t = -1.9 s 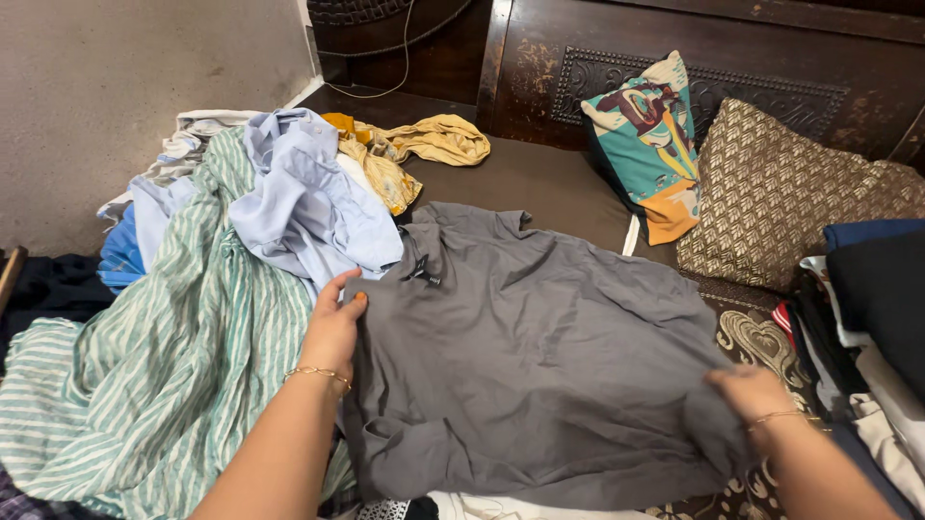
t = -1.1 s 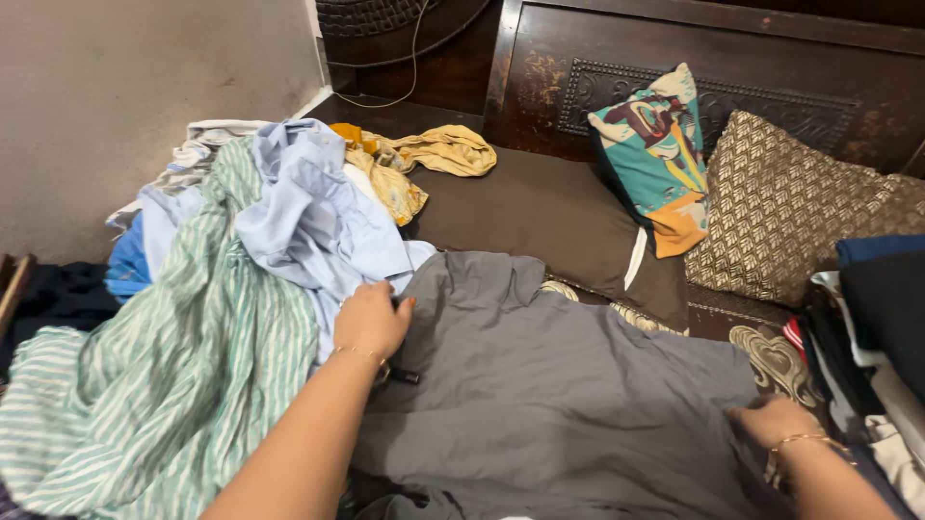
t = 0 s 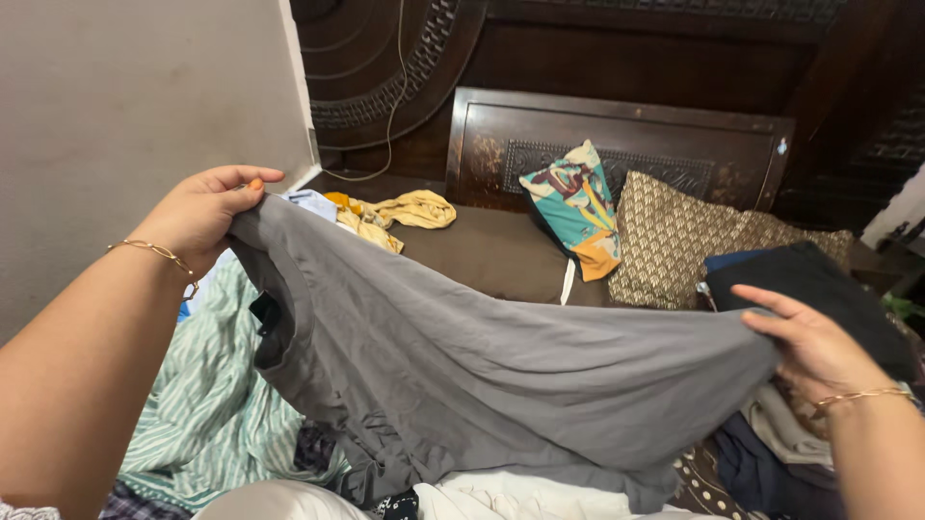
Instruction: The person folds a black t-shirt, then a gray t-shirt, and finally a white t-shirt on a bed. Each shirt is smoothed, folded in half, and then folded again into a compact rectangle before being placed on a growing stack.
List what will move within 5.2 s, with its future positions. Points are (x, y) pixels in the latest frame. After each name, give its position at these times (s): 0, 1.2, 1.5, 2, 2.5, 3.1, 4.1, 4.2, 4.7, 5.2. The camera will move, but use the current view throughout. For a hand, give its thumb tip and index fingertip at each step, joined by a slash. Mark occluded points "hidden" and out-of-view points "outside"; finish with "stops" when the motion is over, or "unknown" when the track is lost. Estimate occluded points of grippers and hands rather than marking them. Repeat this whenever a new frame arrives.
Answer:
gray t-shirt: (484, 368) (500, 385) (505, 385) (510, 360) (534, 157) (499, 362) (485, 371) (480, 366) (458, 370) (477, 361)
left hand: (265, 182)/(286, 174) (232, 215)/(259, 217) (232, 226)/(258, 211) (261, 217)/(264, 208) (277, 18)/(286, 9) (297, 368)/(302, 359) (330, 393)/(331, 377) (324, 389)/(320, 374) (323, 396)/(319, 383) (315, 386)/(326, 379)
right hand: (756, 313)/(747, 285) (812, 302)/(796, 279) (799, 329)/(776, 306) (779, 303)/(780, 290) (809, 172)/(803, 162) (706, 432)/(697, 428) (554, 396)/(554, 376) (527, 359)/(530, 342) (413, 317)/(398, 306) (470, 403)/(467, 389)

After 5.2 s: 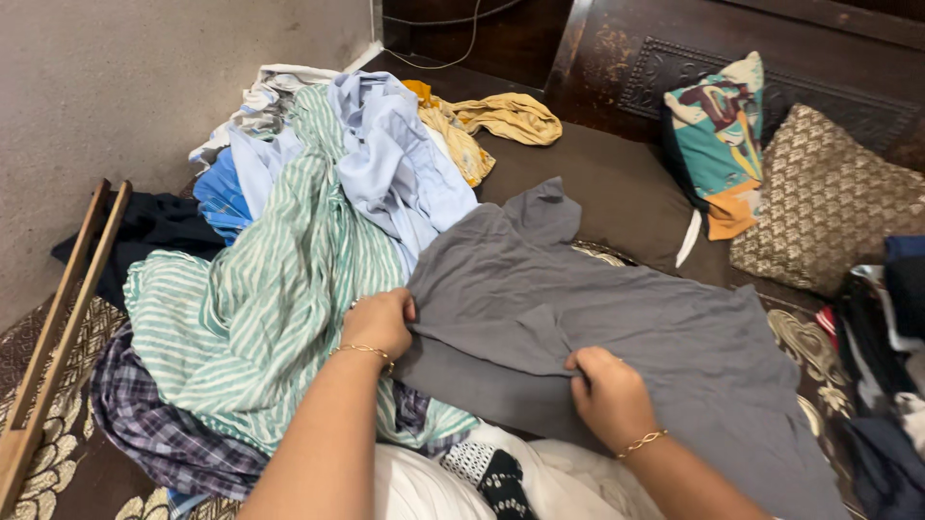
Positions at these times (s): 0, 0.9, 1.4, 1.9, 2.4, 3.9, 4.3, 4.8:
gray t-shirt: (596, 332) (596, 333) (579, 342) (571, 335) (557, 321) (586, 375) stops
left hand: (395, 327)/(407, 320) (442, 363)/(446, 350) (518, 392)/(522, 367) (619, 399)/(607, 363) (614, 349)/(617, 323) (503, 334)/(509, 330) (499, 351)/(514, 331) (490, 351)/(509, 335)
right hand: (578, 376)/(577, 362) (568, 379)/(571, 368) (626, 415)/(619, 379) (634, 406)/(632, 365) (618, 381)/(619, 345) (784, 418)/(768, 394) (799, 419)/(787, 410) (814, 441)/(804, 433)

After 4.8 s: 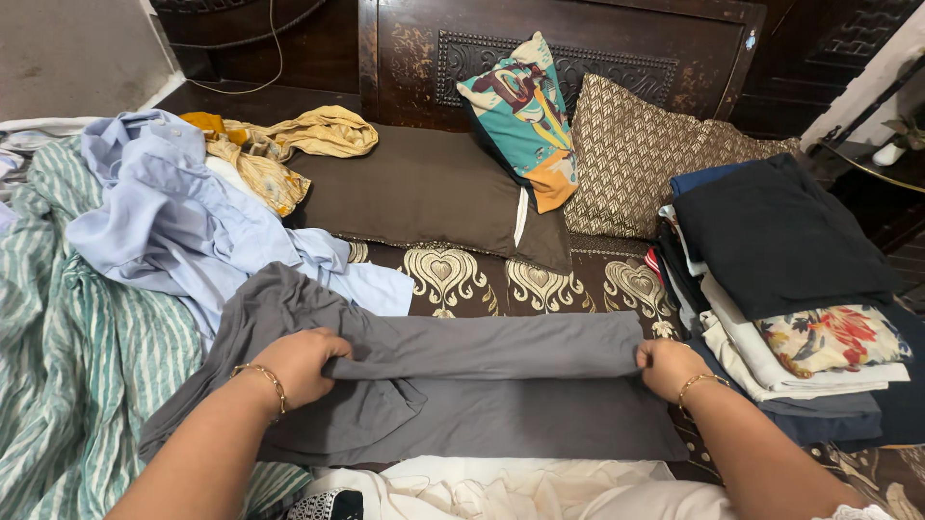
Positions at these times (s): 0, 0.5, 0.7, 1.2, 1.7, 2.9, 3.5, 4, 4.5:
gray t-shirt: (434, 381) (426, 396) (426, 393) (433, 391) (433, 391) (505, 365) stops
left hand: (327, 384)/(348, 360) (439, 365)/(449, 348) (400, 342)/(403, 318) (434, 370)/(432, 338) (440, 376)/(434, 343) (321, 324)/(315, 290) (374, 327)/(371, 310) (345, 326)/(347, 312) (341, 325)/(344, 307)
right hand: (646, 373)/(639, 368) (487, 376)/(483, 340) (527, 356)/(536, 324) (597, 354)/(650, 347) (600, 352)/(623, 347) (364, 431)/(366, 393) (403, 406)/(406, 393) (401, 453)/(397, 402) (381, 459)/(394, 437)

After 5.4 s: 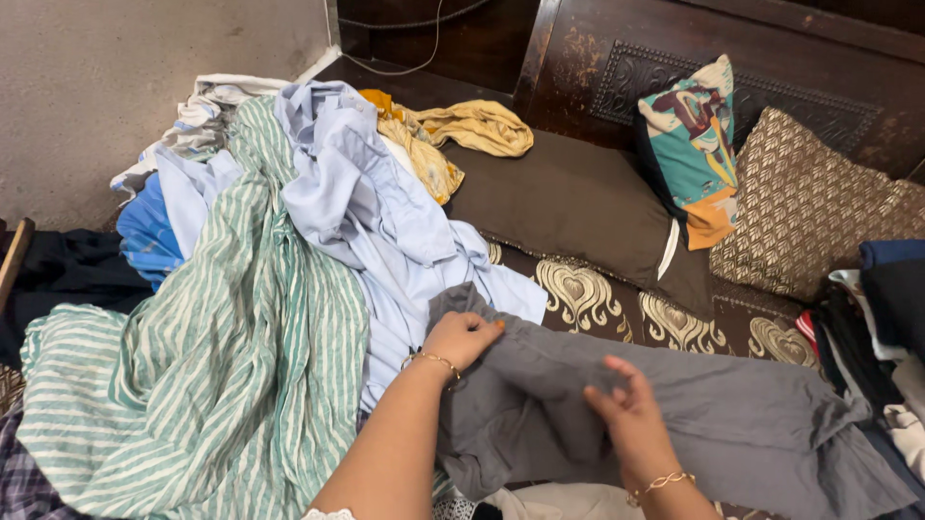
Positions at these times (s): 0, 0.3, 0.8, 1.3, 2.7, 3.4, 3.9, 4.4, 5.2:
gray t-shirt: (665, 416) (657, 418) (648, 417) (647, 418) (632, 417) (649, 418) (683, 418) (715, 427) (663, 407)
left hand: (501, 330)/(485, 341) (501, 358)/(491, 347) (492, 334)/(474, 324) (487, 343)/(475, 306) (433, 381)/(415, 335) (503, 354)/(495, 358) (561, 317)/(565, 335) (679, 403)/(672, 387) (613, 386)/(613, 341)
right hand: (586, 394)/(601, 364) (580, 407)/(595, 369) (604, 397)/(600, 345) (581, 424)/(576, 379) (520, 437)/(542, 390) (508, 374)/(505, 341) (573, 367)/(570, 330) (802, 402)/(792, 384) (738, 417)/(744, 384)

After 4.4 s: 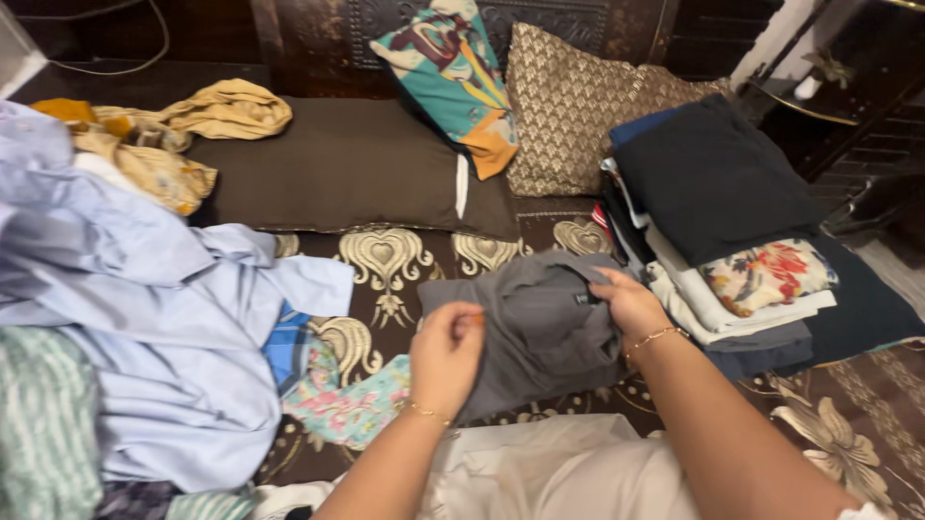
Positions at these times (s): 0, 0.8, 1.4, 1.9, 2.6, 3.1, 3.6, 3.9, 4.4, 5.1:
gray t-shirt: (523, 332) (485, 331) (450, 344) (456, 341) (453, 345) (452, 346) (453, 349) (456, 348) (458, 340) (461, 338)
left hand: (481, 325)/(476, 312) (424, 332)/(415, 289) (422, 358)/(398, 312) (433, 370)/(414, 317) (434, 373)/(418, 318) (435, 374)/(422, 321) (435, 374)/(423, 321) (435, 371)/(419, 321) (436, 406)/(417, 336) (402, 438)/(405, 360)
right hand: (584, 283)/(581, 269) (555, 313)/(557, 282) (505, 348)/(502, 311) (527, 309)/(523, 290) (494, 299)/(478, 283) (512, 272)/(522, 278) (478, 298)/(479, 285) (516, 295)/(516, 279) (534, 395)/(530, 360) (578, 357)/(576, 347)

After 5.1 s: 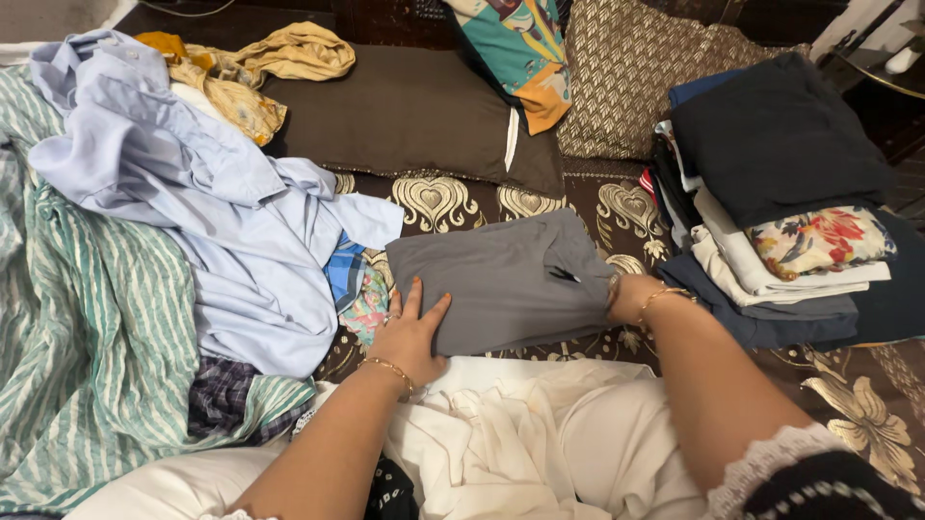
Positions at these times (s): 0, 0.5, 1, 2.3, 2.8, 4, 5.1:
gray t-shirt: (499, 285) (496, 288) (533, 248) (604, 221) (905, 92) (776, 189) (788, 178)
left hand: (439, 364)/(446, 297) (430, 306)/(394, 303) (543, 309)/(511, 260) (576, 210)/(592, 218) (838, 107)/(830, 96) (733, 201)/(711, 182) (547, 264)/(544, 247)
right hand: (610, 314)/(609, 306) (499, 322)/(496, 285) (517, 255)/(534, 256) (654, 202)/(619, 207) outside (744, 186)/(767, 154) (662, 234)/(685, 210)

